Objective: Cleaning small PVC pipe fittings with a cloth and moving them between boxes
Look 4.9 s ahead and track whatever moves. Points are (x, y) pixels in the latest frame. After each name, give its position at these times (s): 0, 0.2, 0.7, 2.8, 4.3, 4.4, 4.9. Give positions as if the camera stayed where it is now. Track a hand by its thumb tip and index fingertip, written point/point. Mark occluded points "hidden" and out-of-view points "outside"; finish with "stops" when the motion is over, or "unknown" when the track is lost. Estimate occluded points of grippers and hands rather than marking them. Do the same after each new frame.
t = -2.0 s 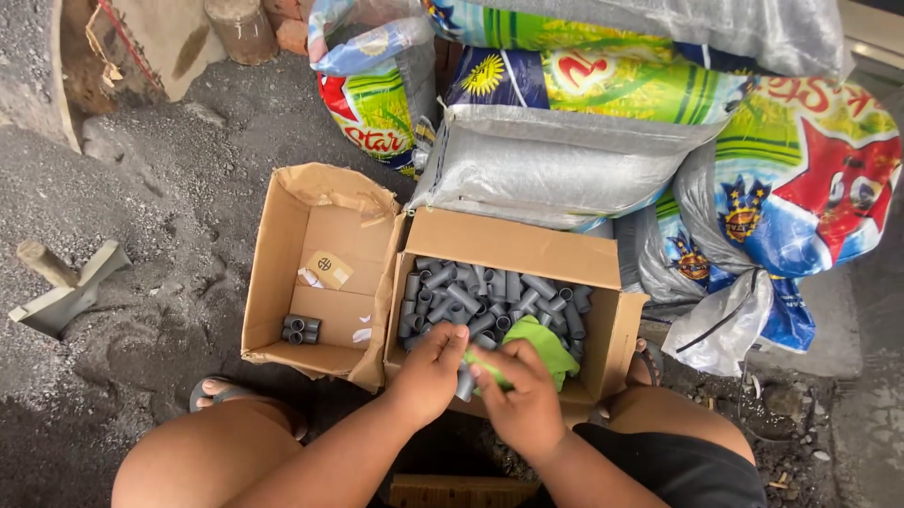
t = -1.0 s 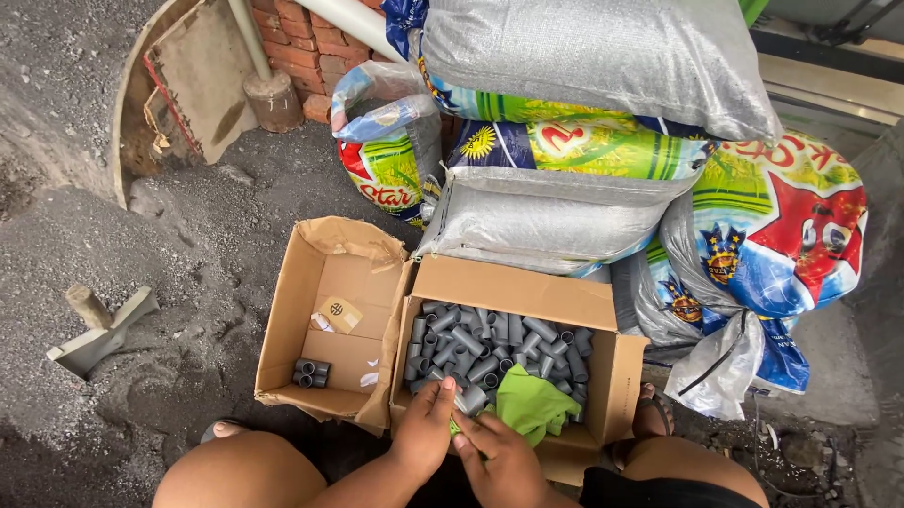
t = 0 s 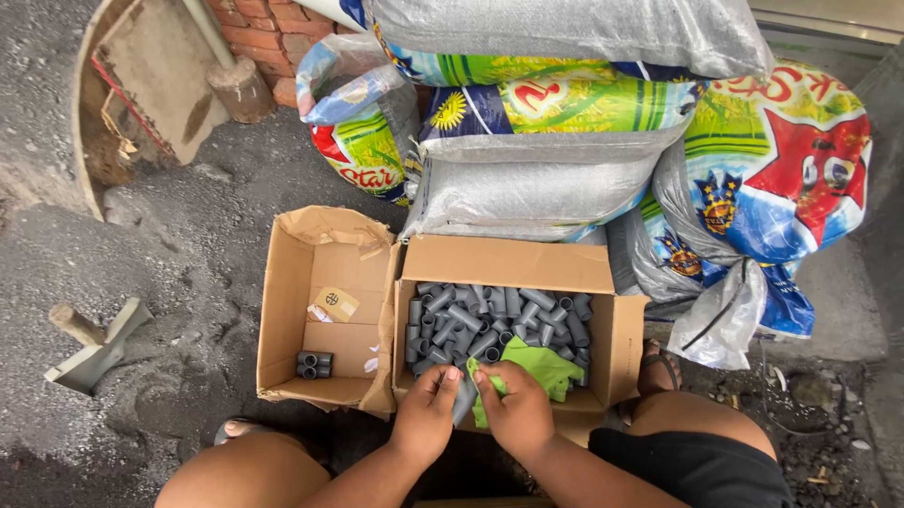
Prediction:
gray PVC tee fitting: (463, 397) (462, 391) (469, 374) (450, 385) (476, 378) (475, 378) (468, 372)
green cloth: (533, 371) (530, 375) (532, 372) (517, 385) (534, 376) stops
left hand: (453, 371)/(462, 380) (450, 371)/(460, 379) (461, 372)/(464, 364) (457, 367)/(459, 369) (461, 384)/(458, 352) (462, 383)/(456, 349) (464, 386)/(459, 362)
right hand: (480, 377)/(480, 369) (460, 402)/(458, 396) (481, 385)/(482, 360) (547, 461)/(536, 422) (479, 401)/(478, 382) (478, 399)/(477, 381) (496, 374)/(493, 360)

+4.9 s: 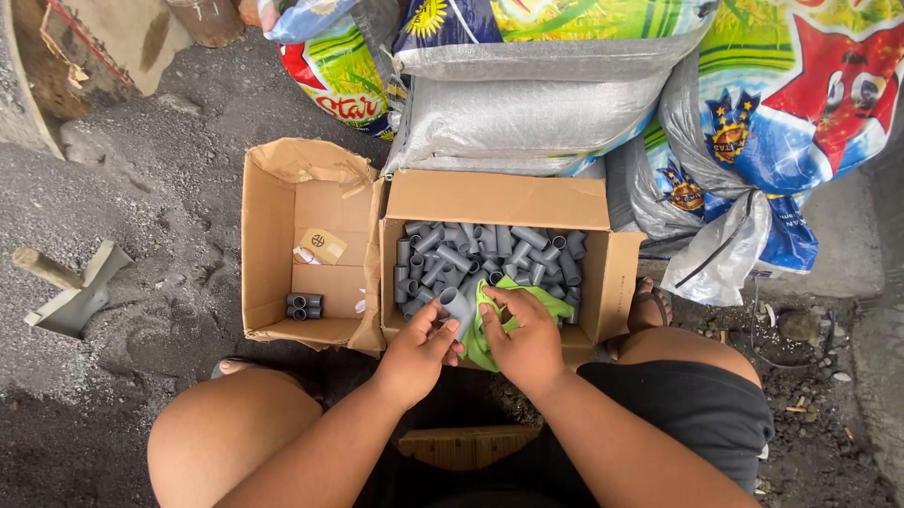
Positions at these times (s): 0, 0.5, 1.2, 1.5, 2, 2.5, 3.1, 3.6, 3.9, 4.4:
right hand: (482, 311)/(479, 296) (474, 329)/(466, 308) (468, 340)/(467, 324) (471, 327)/(472, 307) (459, 345)/(454, 330) (462, 340)/(460, 314) (456, 344)/(451, 325) (460, 338)/(456, 316) (460, 341)/(453, 317) (476, 319)/(474, 295)

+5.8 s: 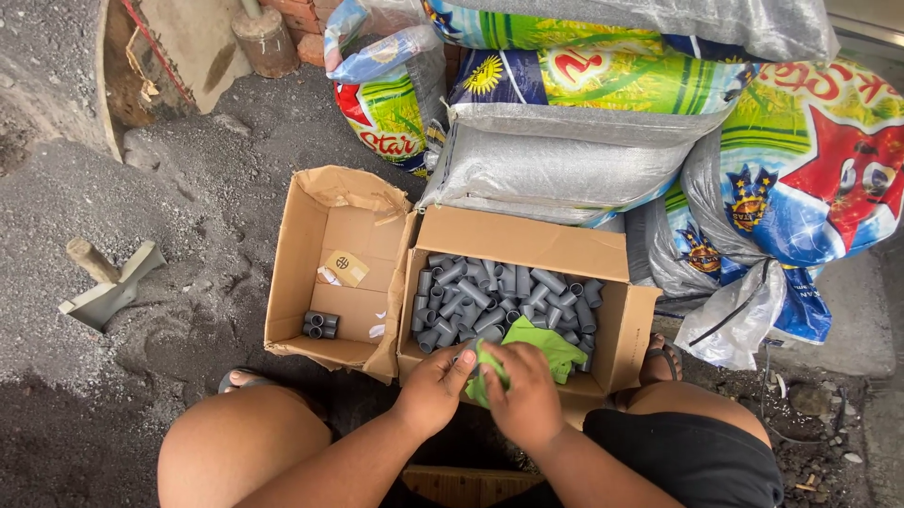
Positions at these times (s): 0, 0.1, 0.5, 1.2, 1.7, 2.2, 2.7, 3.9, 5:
left hand: (470, 352)/(485, 351) (472, 355)/(486, 348) (472, 359)/(486, 364) (472, 358)/(481, 369) (470, 355)/(481, 369) (468, 357)/(477, 355) (468, 357)/(475, 355) (470, 361)/(472, 340) (482, 383)/(483, 357)

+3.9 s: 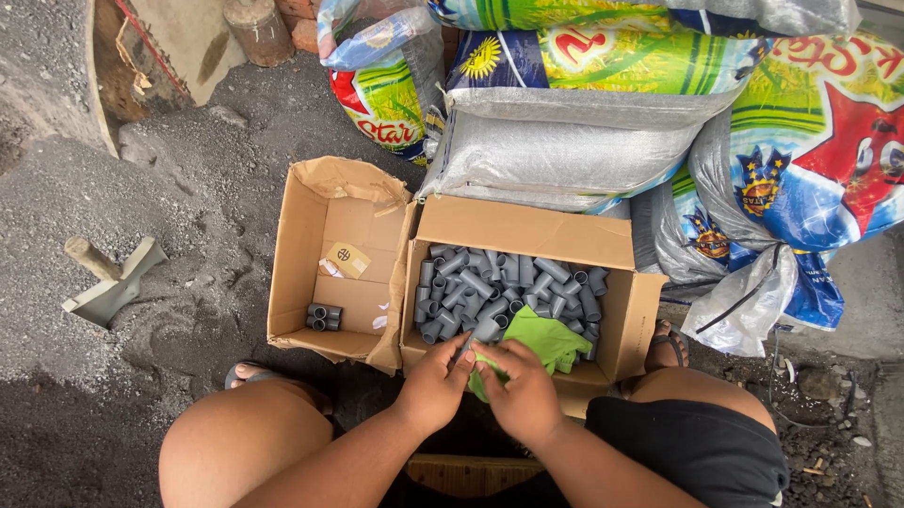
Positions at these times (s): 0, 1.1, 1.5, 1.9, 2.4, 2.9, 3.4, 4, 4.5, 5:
gray PVC tee fitting: (477, 339) (476, 350) (488, 344) (485, 344) (483, 350) (482, 348) (479, 345) (477, 347) (472, 357) (478, 350)
left hand: (471, 353)/(473, 332) (483, 376)/(484, 349) (483, 372)/(491, 355) (485, 371)/(489, 358) (478, 373)/(480, 364) (482, 374)/(478, 358) (482, 370)/(473, 356) (487, 369)/(472, 354) (477, 355)/(459, 358) (483, 366)/(484, 347)
right hand: (481, 363)/(473, 340) (498, 360)/(490, 338) (503, 359)/(501, 341) (501, 361)/(501, 350) (492, 369)/(490, 358) (501, 355)/(496, 339) (492, 364)/(486, 343) (498, 356)/(495, 335) (489, 361)/(482, 343) (493, 358)/(486, 338)

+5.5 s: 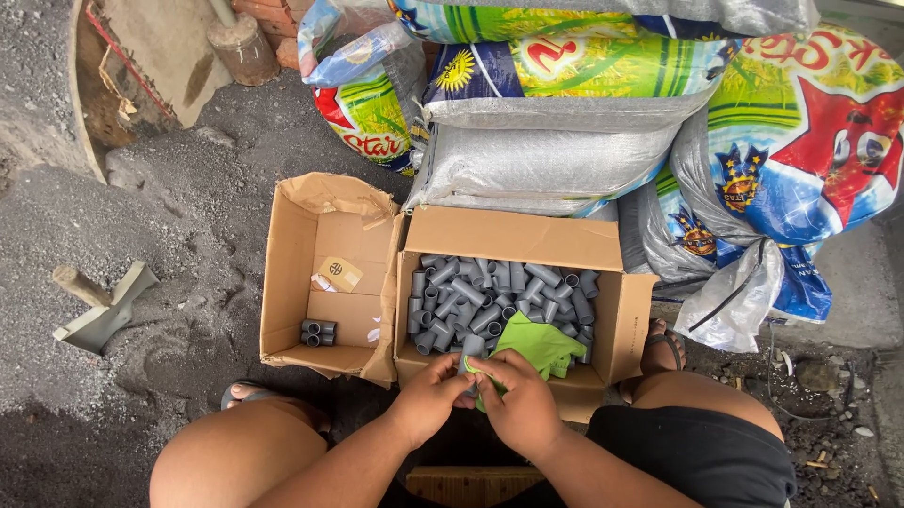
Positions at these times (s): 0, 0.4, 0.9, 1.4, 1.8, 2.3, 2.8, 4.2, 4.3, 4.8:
gray PVC tee fitting: (472, 363) (470, 372) (472, 371) (469, 385) (468, 383) (466, 388) (471, 383) (469, 366) (469, 364) (470, 356)
left hand: (472, 374)/(479, 364) (465, 371)/(478, 371) (465, 366)/(471, 378) (467, 361)/(473, 376) (467, 359)/(460, 389) (465, 359)/(464, 381) (465, 361)/(473, 369) (470, 370)/(476, 353) (469, 369)/(471, 348) (465, 368)/(467, 339)

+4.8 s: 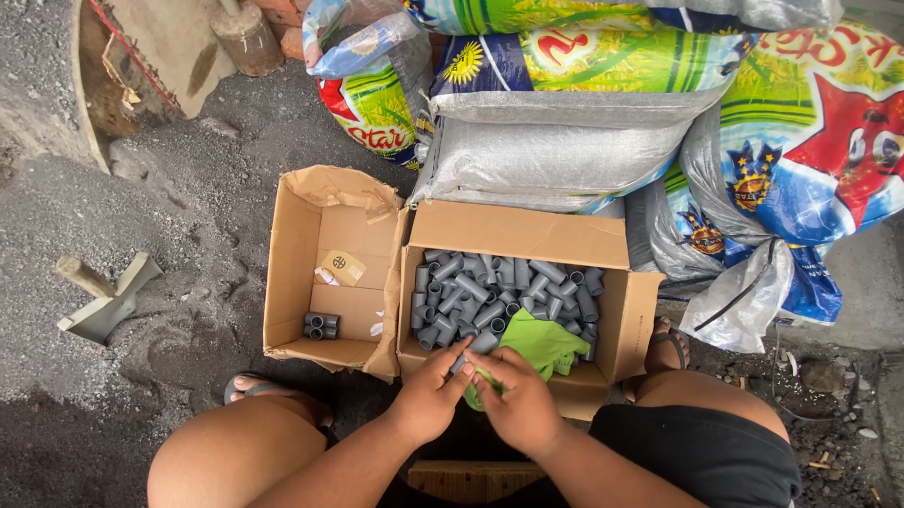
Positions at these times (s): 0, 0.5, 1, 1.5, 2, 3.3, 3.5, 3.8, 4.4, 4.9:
gray PVC tee fitting: (473, 353) (468, 355) (468, 357) (461, 362) (466, 357) (457, 352) (458, 360) (450, 343) (441, 354) (448, 359)
left hand: (468, 365)/(470, 336) (475, 374)/(467, 351) (472, 378)/(461, 361) (463, 378)/(460, 358) (459, 375)/(461, 354) (457, 359)/(456, 325) (454, 356)/(448, 332) (450, 353)/(440, 328) (448, 344)/(439, 348) (431, 342)/(436, 359)
right hand: (476, 377)/(466, 348) (487, 359)/(481, 334) (485, 366)/(475, 342) (472, 373)/(470, 348) (480, 356)/(477, 336) (477, 363)/(469, 344) (477, 357)/(469, 334) (479, 356)/(470, 337) (466, 367)/(454, 342) (462, 354)/(453, 335)

